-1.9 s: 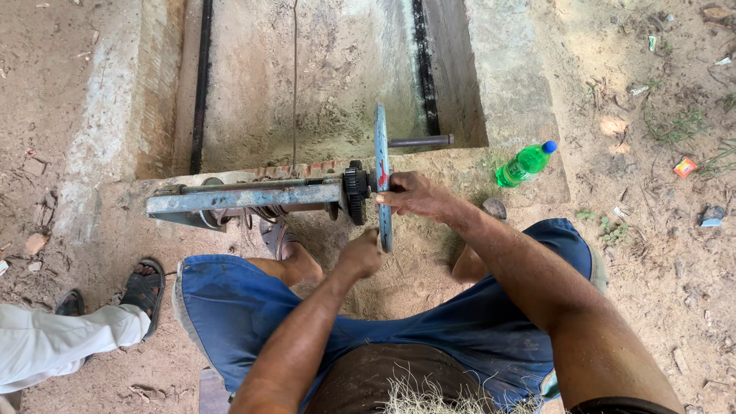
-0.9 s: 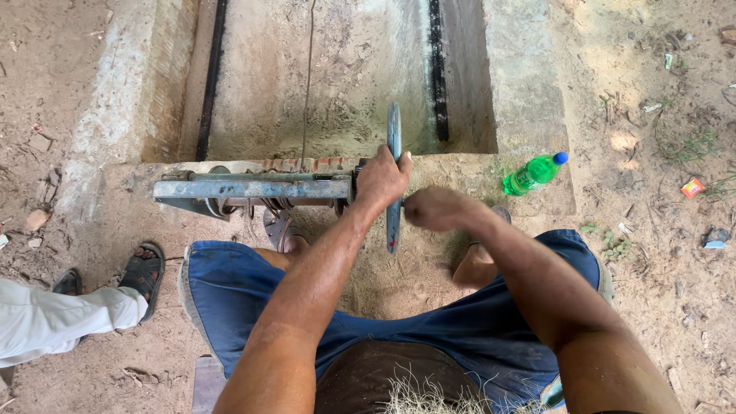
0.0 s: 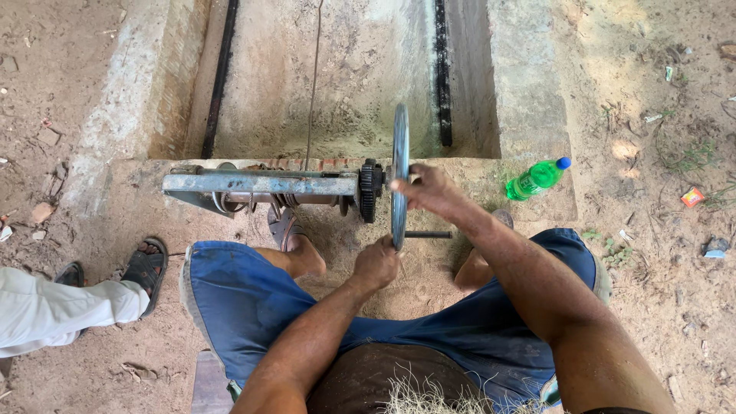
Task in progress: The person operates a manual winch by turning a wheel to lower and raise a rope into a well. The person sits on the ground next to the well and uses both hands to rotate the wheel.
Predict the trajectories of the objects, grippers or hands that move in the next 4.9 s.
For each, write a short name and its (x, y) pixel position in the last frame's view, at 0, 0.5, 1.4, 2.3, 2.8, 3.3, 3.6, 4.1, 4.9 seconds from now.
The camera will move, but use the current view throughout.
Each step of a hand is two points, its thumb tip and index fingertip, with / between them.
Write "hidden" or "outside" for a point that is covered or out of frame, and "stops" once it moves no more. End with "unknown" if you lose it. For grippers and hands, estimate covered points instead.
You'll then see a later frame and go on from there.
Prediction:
left hand: (399, 252)/(392, 245) (380, 149)/(376, 151) (409, 169)/(392, 164) (412, 228)/(394, 201) (413, 228)/(396, 201) (375, 177)/(368, 172) (396, 136)/(383, 134) (419, 130)/(401, 126) (417, 163)/(402, 158)
right hand: (395, 184)/(401, 179) (406, 238)/(398, 218) (418, 191)/(416, 181) (403, 172)/(401, 181) (402, 172)/(403, 185) (402, 191)/(397, 186) (397, 219)/(402, 219) (398, 230)/(400, 222) (429, 199)/(430, 195)

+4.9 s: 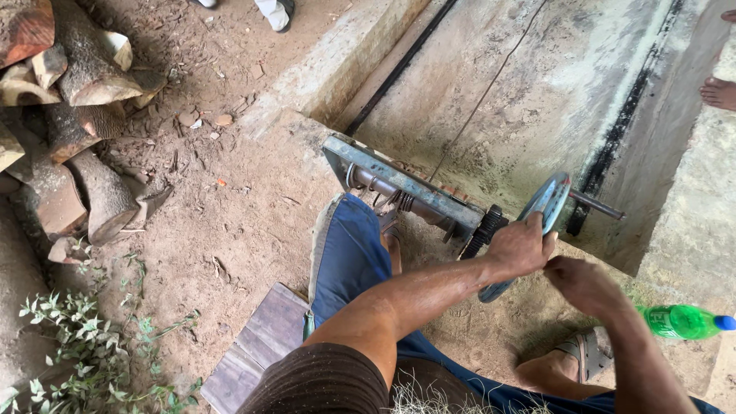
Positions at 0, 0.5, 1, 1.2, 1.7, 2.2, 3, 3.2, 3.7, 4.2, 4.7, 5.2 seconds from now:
blue metal winch handwheel: (527, 236) (539, 226) (537, 219) (532, 220) (533, 223) (541, 223) stops
left hand: (552, 235)/(537, 224) (541, 257)/(527, 233) (538, 253)/(527, 222) (539, 251)/(528, 222) (554, 252)/(542, 227) (569, 254)/(553, 221) (518, 224)/(517, 212) (519, 224)/(520, 212) (521, 224)/(522, 213) (522, 226)/(522, 215) (547, 199)/(537, 188) (575, 197)/(554, 179)
right hand: (543, 275)/(544, 272) (566, 244)/(573, 233) (543, 237)/(547, 230) (549, 232)/(557, 225) (554, 191)/(574, 192) (565, 190)/(568, 196) (543, 216)/(557, 218) (536, 223)/(555, 225) (529, 241)/(551, 244) (523, 246)/(540, 248) (516, 249)/(532, 251) (511, 251)/(527, 253)

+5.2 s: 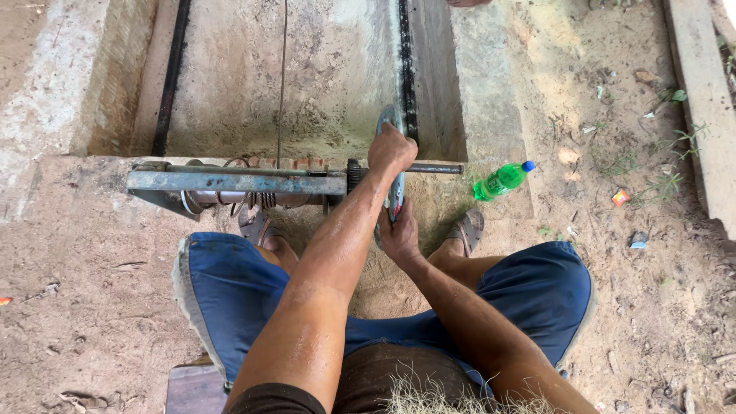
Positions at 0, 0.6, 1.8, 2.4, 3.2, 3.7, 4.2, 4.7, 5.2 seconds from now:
blue metal winch handwheel: (391, 176) (384, 176) (386, 175) (385, 174) (387, 168) (411, 172) (401, 166) (412, 155) (394, 159)
left hand: (405, 138)/(381, 127) (403, 161)/(384, 147) (406, 206)/(391, 184) (408, 211)/(389, 185) (412, 208)/(392, 180) (439, 224)/(424, 199) (432, 221)/(420, 200) (400, 182)/(397, 171) (390, 163)/(382, 153)
right hand: (381, 209)/(393, 204) (372, 232)/(370, 234) (369, 245)/(370, 238) (386, 245)/(386, 242) (449, 165)/(439, 161) (424, 119)/(427, 121) (416, 139)/(421, 129) (417, 149)/(429, 128) (394, 186)/(406, 170)

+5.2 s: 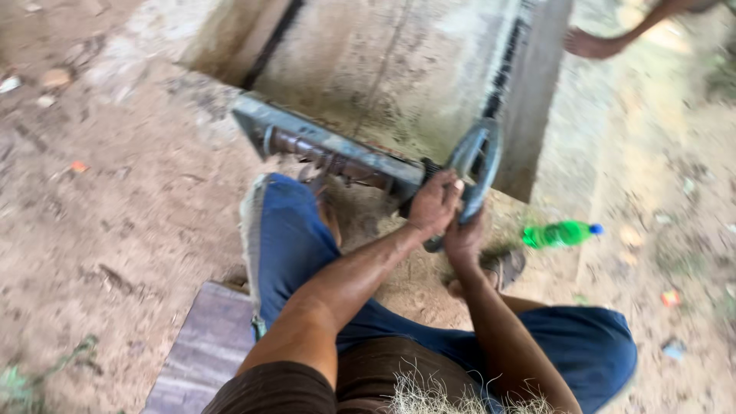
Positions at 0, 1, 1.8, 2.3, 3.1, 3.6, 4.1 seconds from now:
left hand: (462, 186)/(456, 174) (499, 149)/(472, 136) (488, 182)/(469, 168) (477, 205)/(466, 184) (472, 218)/(460, 189) (469, 226)/(455, 194) (465, 237)/(451, 203)
right hand: (456, 209)/(473, 198) (421, 243)/(423, 237) (417, 259)/(425, 254) (480, 222)/(475, 222) (472, 153)/(475, 152) (471, 161)/(477, 154) (470, 173)/(486, 159)

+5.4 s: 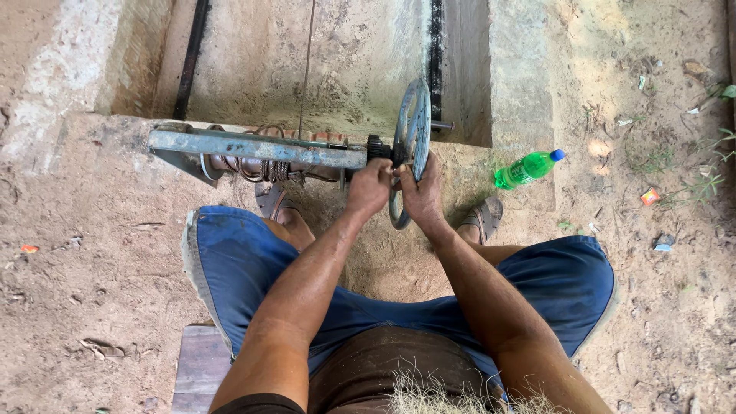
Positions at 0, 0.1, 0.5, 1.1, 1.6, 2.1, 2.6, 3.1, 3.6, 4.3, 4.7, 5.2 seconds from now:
blue metal winch handwheel: (411, 153) (410, 154) (410, 153) (410, 153) (410, 149) (412, 146) (410, 139) (409, 136) (410, 136) (412, 138) stops
left hand: (387, 172)/(389, 166) (382, 163)/(385, 156) (401, 145)/(394, 137) (430, 135)/(404, 120) (432, 149)/(412, 133) (432, 168)/(411, 140) (433, 171)/(411, 146) (432, 174)/(410, 148) (432, 185)/(410, 155) (424, 211)/(399, 168) (407, 224)/(392, 193) (392, 160)/(392, 151)
right hand: (405, 166)/(419, 151) (404, 169)/(418, 153) (403, 184)/(413, 172) (398, 189)/(413, 174) (447, 174)/(417, 177) (453, 114)/(438, 125) (412, 100)/(420, 102) (417, 97)/(423, 96) (420, 103)/(427, 92) (421, 123)/(433, 103) (422, 139)/(439, 118) (409, 168)/(430, 147)

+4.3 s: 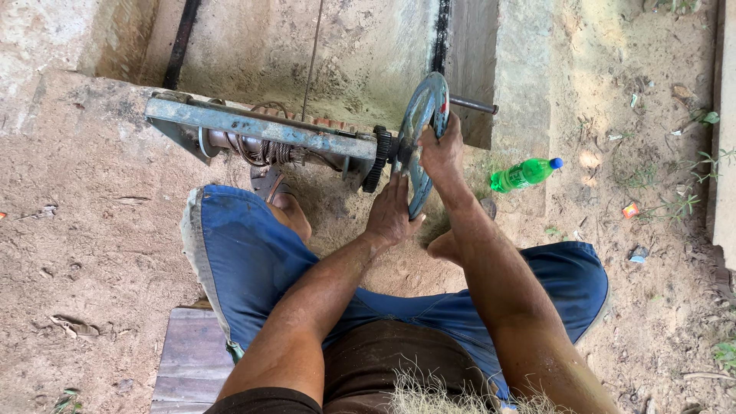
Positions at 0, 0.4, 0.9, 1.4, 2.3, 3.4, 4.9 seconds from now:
left hand: (422, 221)/(400, 175) (403, 232)/(390, 198) (396, 166)/(395, 157) (437, 124)/(409, 117) (434, 159)/(418, 145) (429, 191)/(415, 160) (426, 193)/(411, 165)
right hand: (429, 132)/(442, 112) (428, 148)/(447, 128) (412, 177)/(435, 157) (405, 188)/(423, 172) (387, 207)/(394, 201) (393, 227)/(397, 226) (430, 153)/(431, 141)

